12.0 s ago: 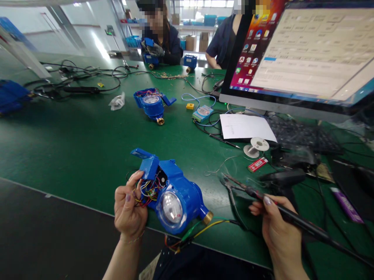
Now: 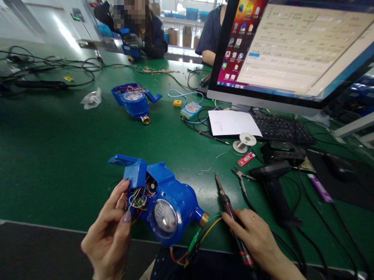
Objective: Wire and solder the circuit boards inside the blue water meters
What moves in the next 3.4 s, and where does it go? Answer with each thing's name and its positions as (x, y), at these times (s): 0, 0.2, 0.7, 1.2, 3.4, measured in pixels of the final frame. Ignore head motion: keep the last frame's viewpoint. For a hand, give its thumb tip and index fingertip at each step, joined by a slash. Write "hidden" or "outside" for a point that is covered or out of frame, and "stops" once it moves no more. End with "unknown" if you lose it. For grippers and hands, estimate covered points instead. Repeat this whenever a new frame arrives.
black and red soldering iron: (232, 217) (231, 217) (253, 220) (244, 217) hidden
right hand: (236, 224)/(223, 215) (236, 225)/(223, 216) (252, 228)/(246, 223) (241, 217)/(240, 214) unknown

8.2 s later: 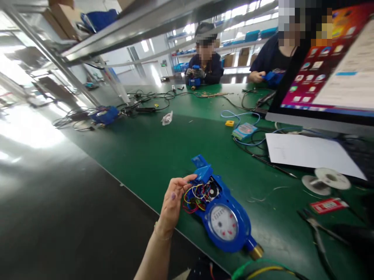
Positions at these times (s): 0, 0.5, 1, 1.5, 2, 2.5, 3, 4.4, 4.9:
blue water meter with open wiring compartment: (218, 210) (215, 210) (219, 209) (234, 207) (238, 207) (242, 208) (239, 208) hidden hidden
left hand: (175, 190)/(186, 185) (172, 194)/(185, 184) (168, 188)/(173, 184) (221, 187)/(221, 184) (222, 181)/(222, 190) (238, 210)/(239, 208) (238, 217)/(241, 214) unknown

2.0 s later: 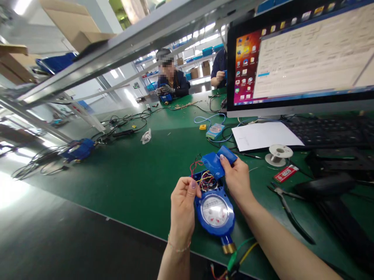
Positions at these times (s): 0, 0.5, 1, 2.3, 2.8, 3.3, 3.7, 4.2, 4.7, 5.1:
blue water meter with open wiring compartment: (213, 198) (215, 198) (215, 199) hidden hidden (204, 199) (209, 199) (212, 197) stops
purple lighter: hidden hidden hidden hidden hidden (254, 238) (250, 251) (240, 245) (235, 244) (234, 243)
left hand: (193, 179)/(197, 187) (210, 200)/(212, 198) (214, 206)/(217, 204) unknown
right hand: (221, 155)/(220, 159) (239, 161)/(235, 159) (240, 171)/(235, 175) unknown

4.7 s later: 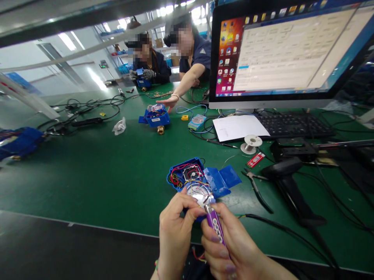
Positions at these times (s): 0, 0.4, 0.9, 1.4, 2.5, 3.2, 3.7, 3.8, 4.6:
purple lighter: (214, 226) (214, 226) (217, 224) (216, 225) (213, 233) (258, 208) (255, 199) (255, 199) hidden
left hand: (198, 203)/(200, 213) (199, 203)/(200, 212) (198, 203)/(198, 212) (197, 202)/(198, 211) (196, 202)/(198, 212) (196, 202)/(195, 211) (193, 197)/(192, 207) (192, 196)/(190, 206) (193, 204)/(197, 209)
right hand: (210, 209)/(215, 239) (208, 209)/(215, 238) (211, 207)/(212, 231) (212, 207)/(210, 228) (206, 210)/(208, 237) (259, 193)/(246, 204) (207, 193)/(203, 195) (207, 192)/(204, 195) (224, 173)/(220, 171)

